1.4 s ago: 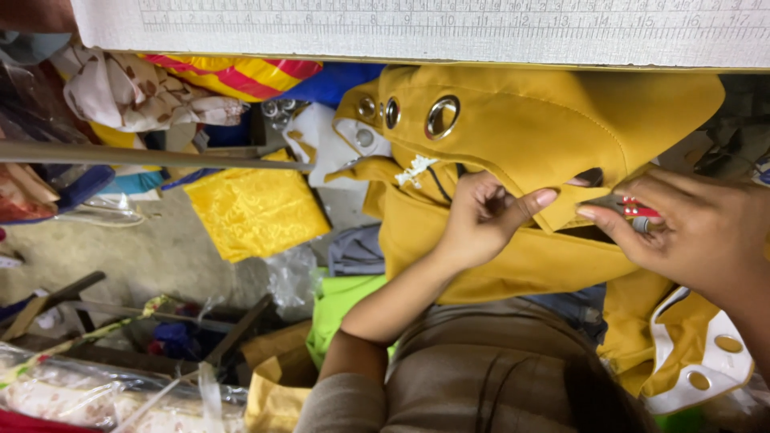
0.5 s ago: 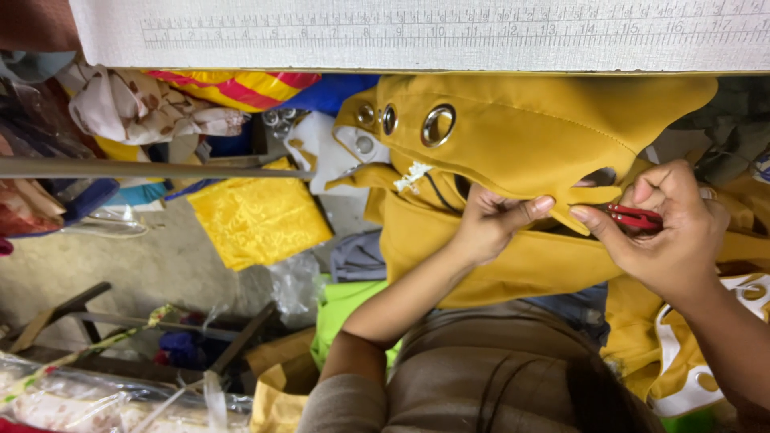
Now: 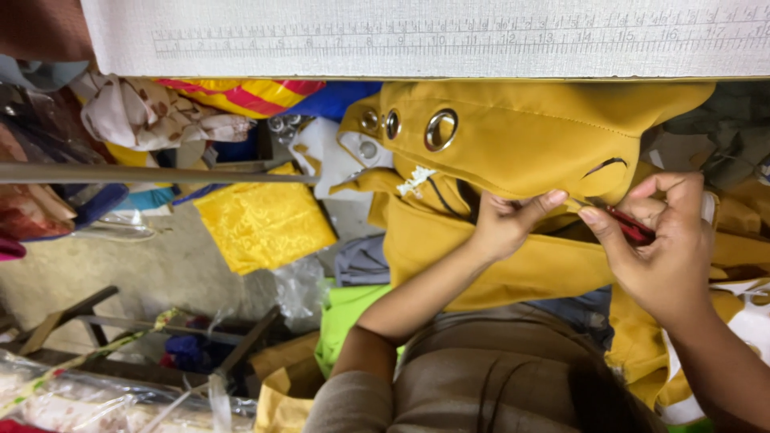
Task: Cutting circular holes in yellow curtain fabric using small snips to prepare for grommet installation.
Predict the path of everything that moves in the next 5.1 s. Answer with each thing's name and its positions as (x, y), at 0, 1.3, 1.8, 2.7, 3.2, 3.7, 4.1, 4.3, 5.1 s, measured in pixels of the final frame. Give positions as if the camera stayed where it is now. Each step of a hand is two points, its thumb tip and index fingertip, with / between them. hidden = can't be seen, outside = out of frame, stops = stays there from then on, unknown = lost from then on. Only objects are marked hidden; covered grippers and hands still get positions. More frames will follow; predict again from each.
yellow curtain fabric: (529, 171) (563, 173) (562, 174) (551, 163) (516, 166) (515, 159) (516, 163) (515, 162) (506, 181)
red thread snips: (626, 224) hidden (670, 215) (652, 188) (641, 171) (619, 161) (625, 153) (620, 156) outside
left hand: (562, 195)/(560, 177) (574, 196)/(570, 172) (573, 192)/(572, 146) (556, 181)/(553, 156) (541, 175)/(533, 183) (548, 173)/(496, 213) (554, 181)/(510, 214) (557, 187)/(521, 205) (475, 163)/(490, 169)
right hand: (587, 211)/(645, 196) (601, 200)/(648, 221) (599, 197)/(649, 211) (604, 215)/(612, 208) (579, 170)/(584, 178) (574, 166)/(578, 168) (569, 177)/(581, 182) (572, 185)/(597, 188) (417, 62)/outside

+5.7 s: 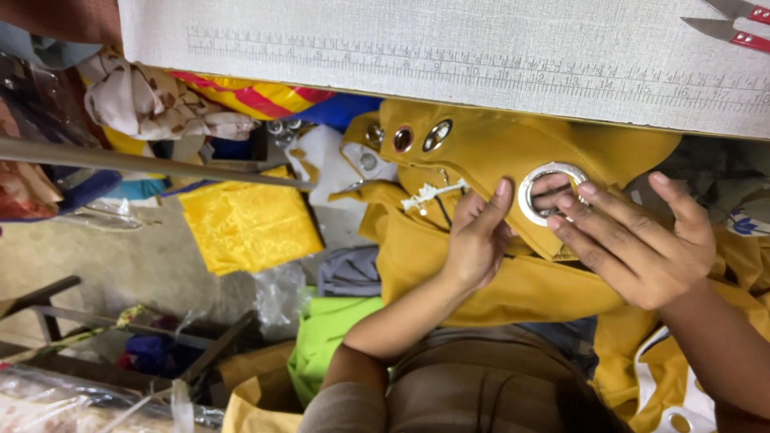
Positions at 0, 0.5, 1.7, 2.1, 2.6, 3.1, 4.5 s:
red thread snips: (739, 29) (739, 29) (739, 29) (739, 29) (739, 29) hidden (684, 291)
silver grommet ring: (553, 194) (558, 210) (567, 173) (557, 187) (520, 186) (389, 140) (398, 131)
thin yellow fabric scrap: hidden hidden hidden hidden hidden (499, 221) (705, 42)
left hand: (509, 185)/(529, 179) (543, 216)/(548, 216) (558, 188)/(557, 174) (547, 190)/(532, 188) (571, 251)/(575, 238) (396, 240)/(421, 179) (446, 204)/(453, 176)
right hand: (571, 230)/(549, 215) (574, 224)/(596, 183) (583, 169)/(605, 178) (552, 197)/(589, 205) (546, 183)/(572, 177) unknown

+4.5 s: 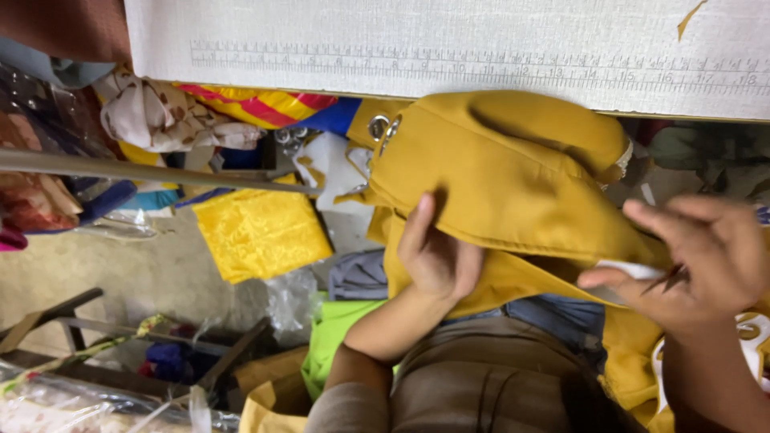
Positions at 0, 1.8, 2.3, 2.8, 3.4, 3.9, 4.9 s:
yellow curtain fabric: (511, 192) (515, 231) (519, 194) (518, 190) (523, 190) stops
red thread snips: (674, 275) (632, 293) (589, 247) (579, 240) (570, 245) hidden hidden
silver grommet ring: (390, 133) (404, 199) (429, 170) (433, 165) (439, 170) stops
left hand: (437, 200)/(443, 173) (491, 250)/(476, 229) (442, 224)/(531, 229) (535, 218)/(520, 222) (548, 234)/(530, 257) (554, 238)/(539, 254) (561, 252)/(554, 238)
right hand: (581, 274)/(642, 204) (605, 314)/(605, 308) (561, 232)/(565, 219) (556, 222)/(558, 213) (576, 248)/(561, 262) (570, 245)/(563, 266) (583, 240)/(569, 256)

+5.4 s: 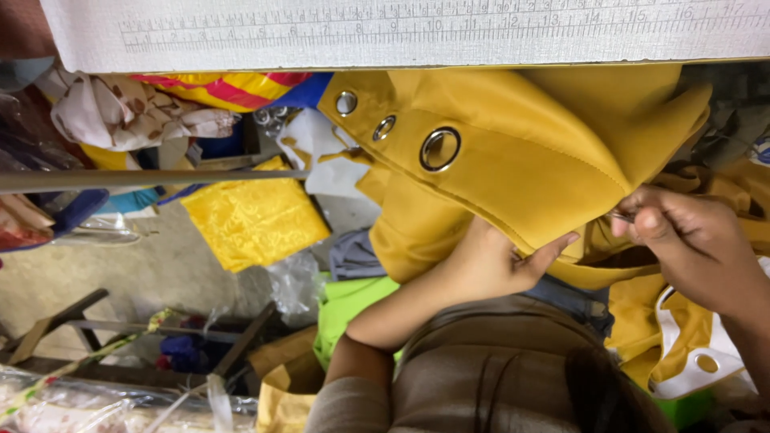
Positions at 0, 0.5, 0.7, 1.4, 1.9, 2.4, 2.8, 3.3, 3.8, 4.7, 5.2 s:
yellow curtain fabric: (529, 162) (537, 163) (535, 164) (528, 160) (522, 161) (525, 161) (527, 166) (536, 165) (543, 164) (547, 165) (550, 167)
red thread snips: (626, 216) (626, 215) (635, 216) (668, 223) (647, 229) (621, 229) (631, 217) (626, 209) (633, 216) (642, 229) (654, 224)
silver grommet ring: (439, 149) (443, 148) (443, 147) (448, 146) (457, 144) (463, 140) (458, 142) (445, 135) stops
left hand: (572, 235)/(574, 215) (583, 232)/(584, 215) (587, 230)/(586, 217) (575, 234)/(583, 209) (574, 242)/(588, 219) (575, 242)/(570, 237) (584, 233)/(559, 242) (569, 227)/(564, 225) (558, 227)/(558, 210) (557, 222)/(565, 193) (567, 215)/(570, 173)
right hand: (633, 215)/(615, 236) (623, 214)/(631, 239) (625, 209)/(662, 251) (610, 217)/(632, 239) (595, 240)/(597, 224) (605, 244)/(680, 251) (601, 233)/(691, 238) (590, 229)/(684, 225) (584, 238)/(650, 215) (591, 234)/(654, 236) (607, 231)/(645, 228)

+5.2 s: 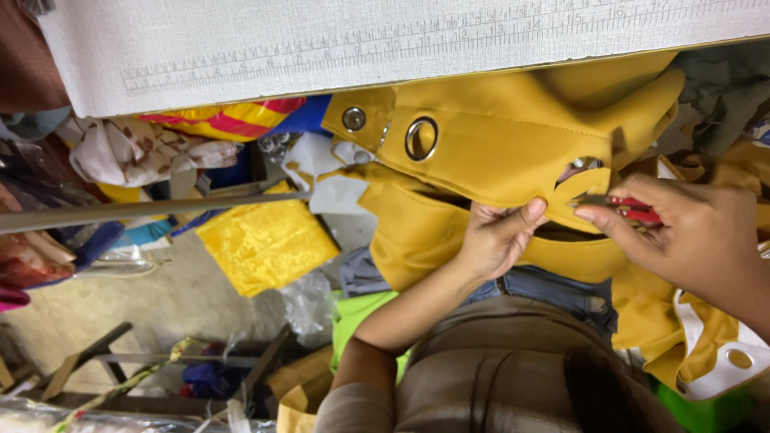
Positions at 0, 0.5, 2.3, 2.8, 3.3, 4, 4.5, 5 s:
yellow curtain fabric: (520, 162) (527, 163) (506, 156) (488, 177) (481, 176) (487, 171) (498, 165) (500, 166)
red thread snips: (623, 208) (638, 219) hidden outside outside hidden hidden hidden
silver grommet ring: (420, 138) (427, 137) (413, 124) (392, 135) (379, 131) (386, 125) (394, 122) (404, 133)
silver grommet ring: hidden hidden hidden hidden hidden (500, 165) (514, 176) (514, 191)
left hand: (541, 206)/(539, 166) (556, 205)/(561, 166) (521, 187)/(534, 172) (465, 189)/(469, 173) (442, 178)/(474, 158) (466, 168)/(498, 146) (504, 195)/(500, 184) (489, 192)/(492, 187)
right hand: (580, 218)/(616, 212) (587, 207)/(645, 224) unknown

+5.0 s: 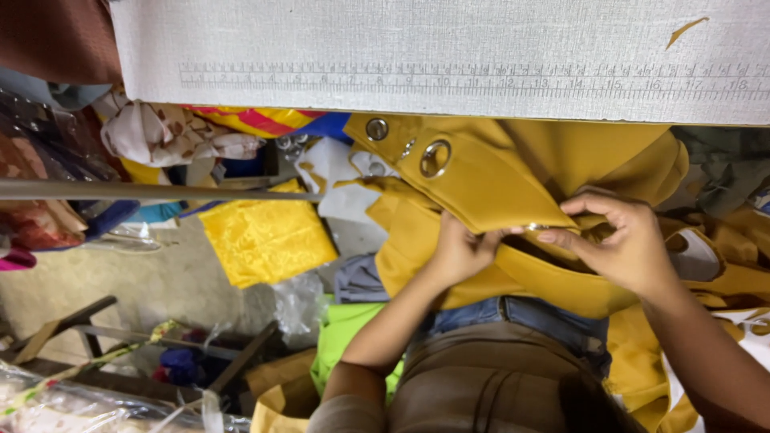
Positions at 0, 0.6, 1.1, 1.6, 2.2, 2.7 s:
yellow curtain fabric: (523, 202) (524, 203) (525, 202) (521, 197) (509, 204) (503, 217)
silver grommet ring: (436, 158) (467, 182) (455, 163) (438, 158) (390, 163) (343, 168)
silver grommet ring: (533, 227) (538, 223) (542, 220) (488, 215) (401, 206) (390, 190)
left hand: (509, 225)/(513, 220) (515, 248)/(515, 257) (515, 244)/(504, 239) (518, 202)/(519, 196) (318, 218)/(367, 166) (448, 261)/(520, 221)
right hand: (548, 243)/(555, 215) (569, 239)/(564, 212) (555, 212)/(574, 219) (533, 201)/(551, 205) (668, 258)/(653, 229) (599, 311)/(585, 296)

